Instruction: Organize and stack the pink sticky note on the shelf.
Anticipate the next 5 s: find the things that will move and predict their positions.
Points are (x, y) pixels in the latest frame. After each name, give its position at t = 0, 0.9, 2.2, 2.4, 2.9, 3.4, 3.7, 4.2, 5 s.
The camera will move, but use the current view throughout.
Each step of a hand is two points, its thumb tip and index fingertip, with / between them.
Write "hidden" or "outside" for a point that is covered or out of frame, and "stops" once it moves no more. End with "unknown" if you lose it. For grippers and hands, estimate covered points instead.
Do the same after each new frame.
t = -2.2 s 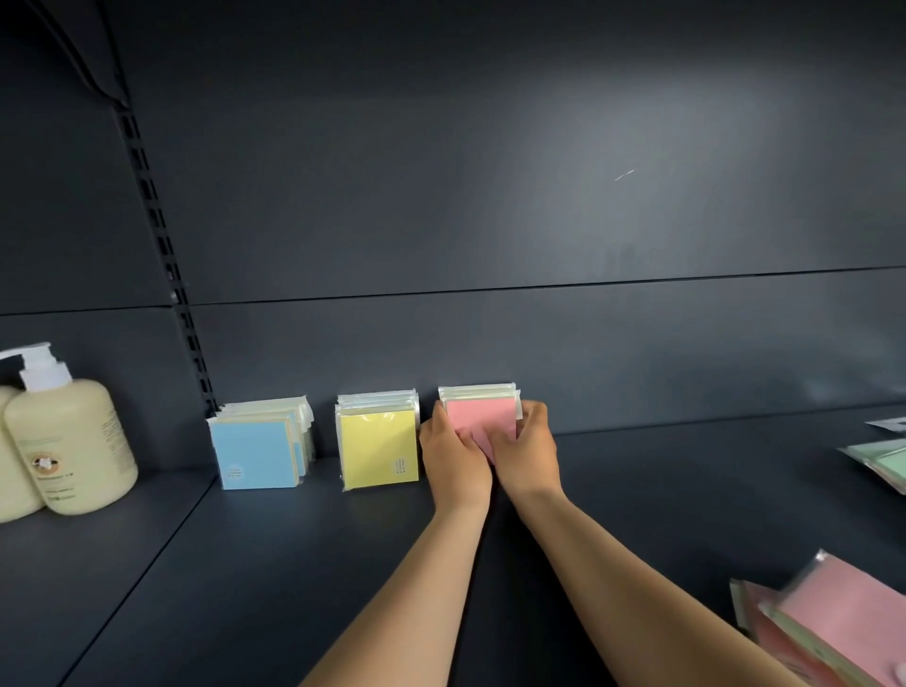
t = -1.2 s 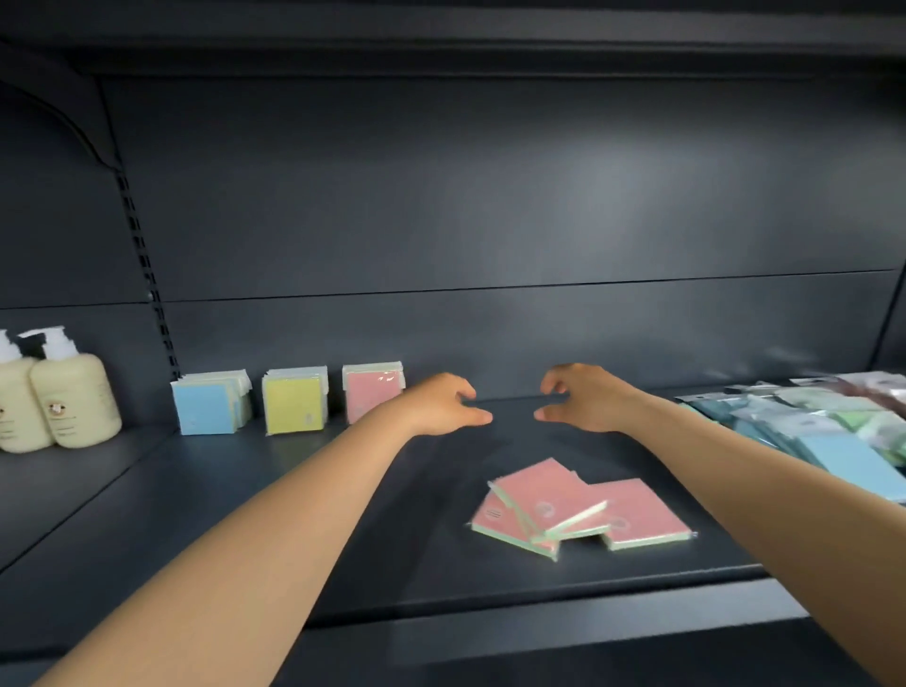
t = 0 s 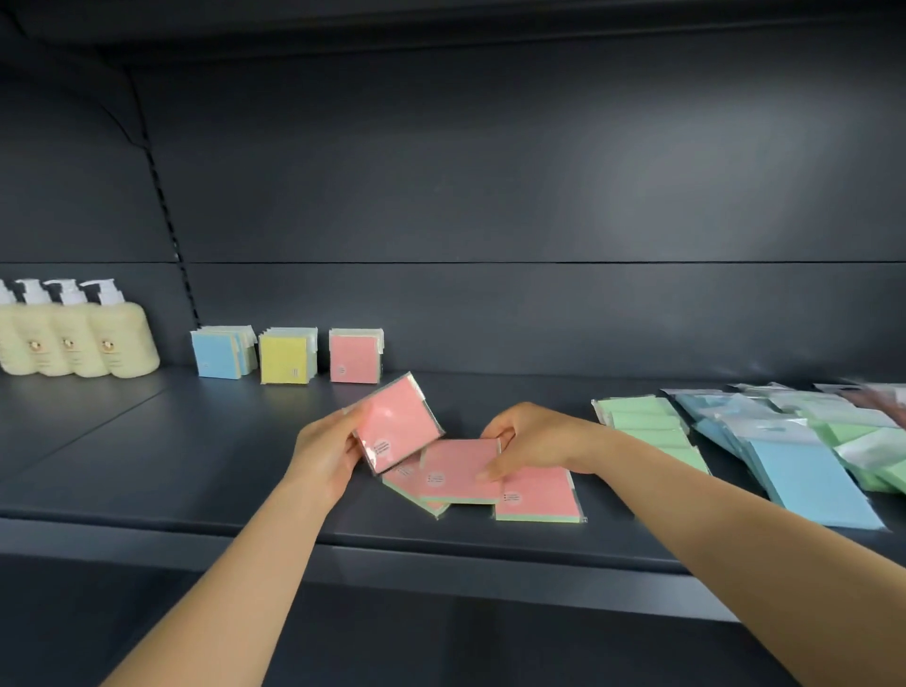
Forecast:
pink sticky note pack: (460, 469) (414, 430) (376, 417) (385, 424) (399, 425) (402, 425) hidden hidden hidden
pink sticky note pack: (412, 486) (412, 486) (429, 445) (427, 435) (416, 437) (416, 436) (410, 441) hidden hidden
pink sticky note pack: (538, 494) (538, 494) (538, 494) (538, 494) (533, 492) (529, 481) (472, 445) (404, 436) (353, 361)
left hand: (371, 409)/(375, 405) (404, 427)/(409, 406) (368, 413)/(377, 396) (394, 412)/(408, 402) (401, 442)/(406, 410) (401, 441)/(406, 410) (406, 444)/(415, 409) (400, 441)/(406, 396) (340, 371)/(343, 343)
right hand: (476, 479)/(477, 446) (438, 419)/(443, 407) (446, 437)/(435, 420) (439, 421)/(438, 399) (537, 495)/(550, 454) (554, 499)/(548, 458) (494, 459)/(502, 433) (406, 435)/(401, 399) (355, 372)/(360, 342)

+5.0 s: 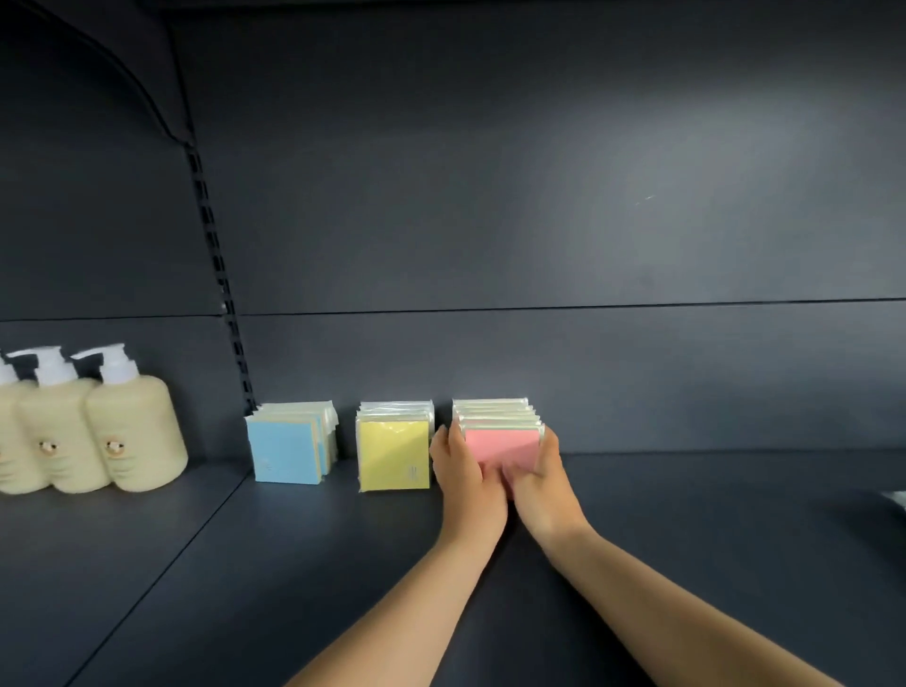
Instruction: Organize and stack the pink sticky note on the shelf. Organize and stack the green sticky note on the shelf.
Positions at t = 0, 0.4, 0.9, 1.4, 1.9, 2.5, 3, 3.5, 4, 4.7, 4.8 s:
left hand: (485, 470)/(476, 423) (483, 472)/(484, 415) (492, 464)/(485, 422) outside/(626, 580) outside outside outside outside/(904, 557) outside outside outside
right hand: (513, 471)/(511, 423) (506, 472)/(505, 421) (512, 473)/(535, 420) outside/(858, 564) outside outside outside outside outside outside outside

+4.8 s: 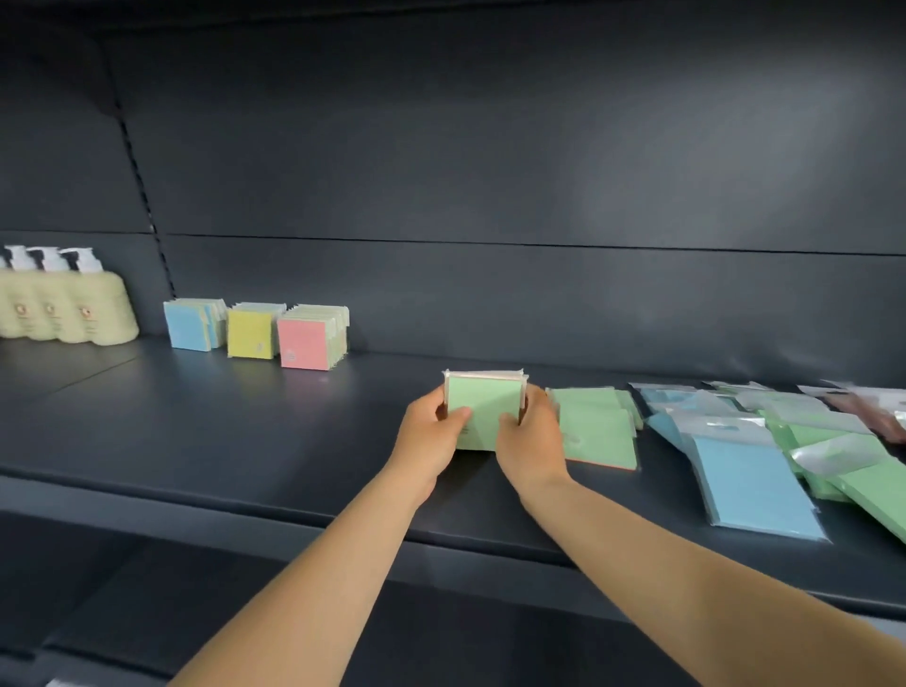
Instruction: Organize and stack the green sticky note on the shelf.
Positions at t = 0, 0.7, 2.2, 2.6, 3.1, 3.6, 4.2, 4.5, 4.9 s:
green sticky note pack: (484, 411) (392, 347) (393, 337) stops
green sticky note pack: (596, 436) (596, 436) (596, 436) (596, 436) (586, 435) (570, 434) (487, 389) stops
green sticky note pack: hidden hidden (594, 404) (594, 404) (594, 404) (594, 404) (583, 427) (571, 430) (573, 429)
left hand: (464, 409)/(478, 384) (365, 348)/(376, 326) (375, 331)/(370, 311) (452, 349)/(453, 329) (589, 430)/(567, 383) (567, 440)/(556, 412) (470, 366)/(479, 368) stops
right hand: (512, 415)/(504, 392) (401, 348)/(404, 331) (438, 337)/(455, 324) (548, 365)/(557, 336) (655, 386)/(648, 354) (638, 391)/(633, 372) (600, 433)/(590, 407) (593, 433)/(599, 410) (583, 446)/(613, 410)

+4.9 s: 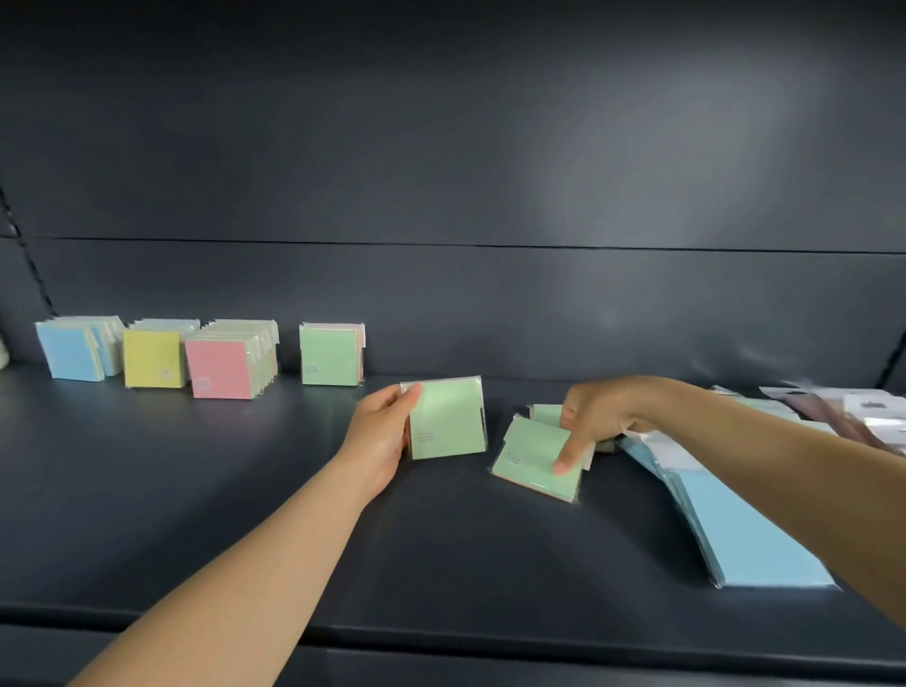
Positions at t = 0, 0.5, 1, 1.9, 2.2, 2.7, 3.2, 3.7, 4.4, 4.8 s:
green sticky note pack: (446, 416) (322, 407) (299, 394) hidden hidden hidden hidden hidden hidden hidden
green sticky note pack: (541, 458) (385, 404) (342, 405) (332, 367) (331, 365) (324, 358) (324, 358) (324, 358) (324, 358) hidden
green sticky note pack: (548, 415) (548, 415) (548, 415) (548, 415) (548, 415) (560, 421) (572, 426) (543, 414) (320, 375) (321, 367)
left hand: (419, 388)/(434, 395) (314, 378)/(330, 379) (305, 406)/(324, 378) (305, 365)/(320, 350) (303, 363)/(317, 346) (391, 384)/(387, 352) (571, 432)/(535, 387) (529, 421)/(531, 404) (305, 374)/(310, 355) (303, 361)/(301, 338)
right hand: (554, 479)/(585, 436) (386, 394)/(395, 380) (354, 393)/(360, 376) (343, 364)/(352, 345) (341, 363)/(349, 344) (474, 404)/(488, 370) (662, 429)/(648, 396) (575, 404)/(569, 372) (343, 370)/(340, 354) (340, 362)/(345, 343)

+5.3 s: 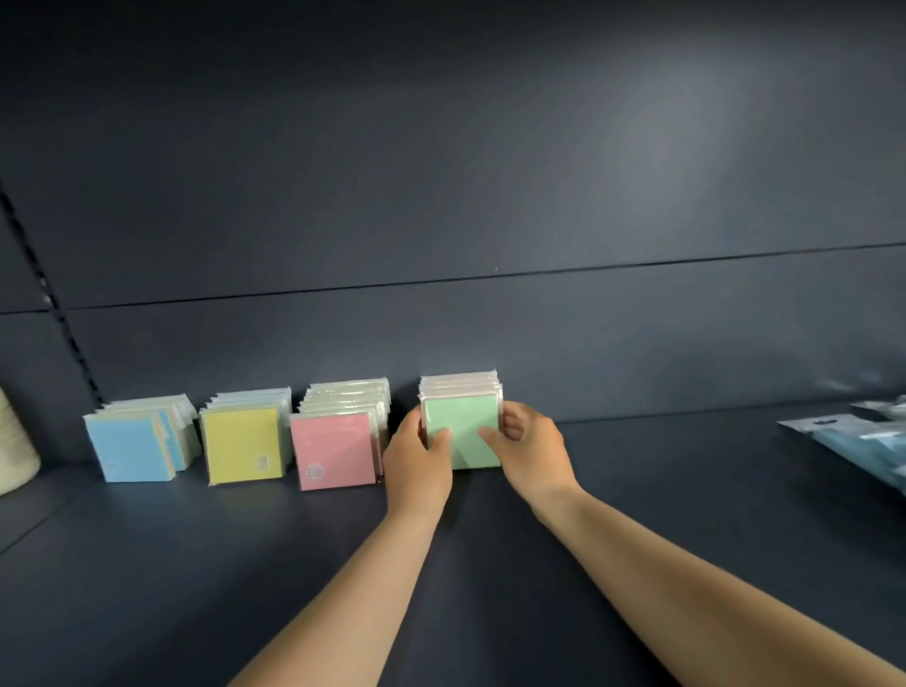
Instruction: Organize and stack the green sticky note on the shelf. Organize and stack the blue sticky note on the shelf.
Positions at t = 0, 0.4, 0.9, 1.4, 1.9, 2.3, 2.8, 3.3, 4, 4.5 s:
blue sticky note pack with hang tab: hidden hidden hidden hidden outside outside outside (803, 493) (578, 407) (572, 401)
left hand: (439, 430)/(440, 412) (452, 435)/(438, 435) outside/(822, 439) outside outside outside/(891, 510) outside (773, 506)/(768, 450) (550, 426)/(551, 396) (541, 415)/(543, 386)
right hand: (485, 429)/(482, 412) (566, 406)/(571, 374) outside outside outside outside outside (817, 492)/(781, 449) (596, 408)/(593, 390) (582, 398)/(592, 387)

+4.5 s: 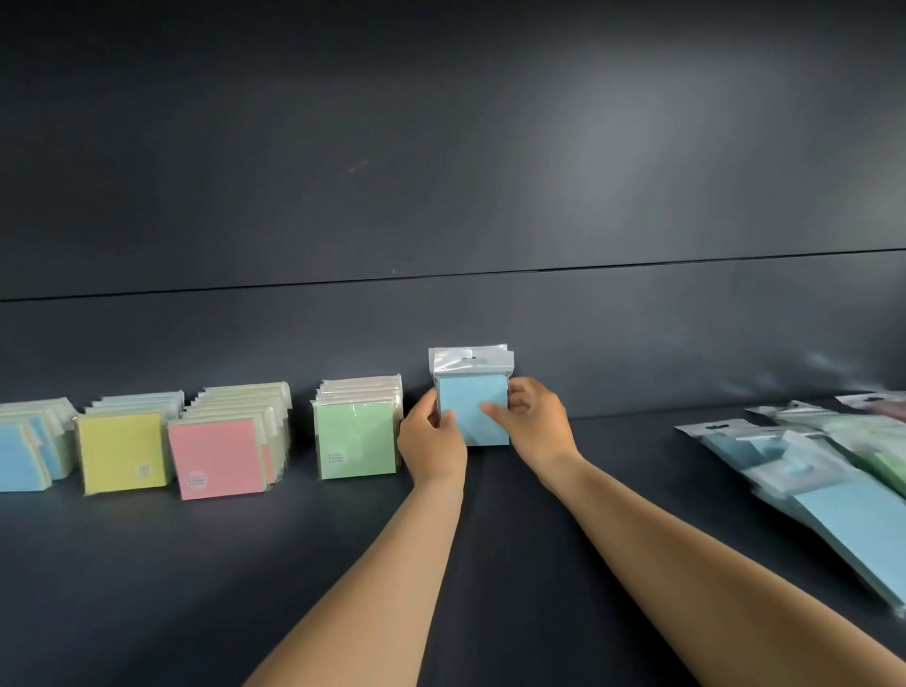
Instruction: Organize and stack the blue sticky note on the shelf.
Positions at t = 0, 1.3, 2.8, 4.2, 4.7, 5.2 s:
blue sticky note pack with hang tab: (473, 405) (468, 380) (468, 380) (468, 380) (468, 380) hidden
blue sticky note pack with hang tab: (864, 531) (864, 531) (685, 475) hidden hidden hidden
blue sticky note pack with hang tab: hidden hidden (838, 508) (482, 468) (478, 434) (470, 413)
left hand: (444, 419)/(450, 390) (806, 465)/(732, 434) (686, 495)/(673, 469) (460, 460)/(469, 435) (450, 433)/(450, 407) (451, 422)/(431, 389)
right hand: (484, 402)/(495, 392) outside/(860, 395) (855, 511)/(867, 486) (523, 471)/(510, 451) (509, 443)/(490, 408) (496, 422)/(502, 375)

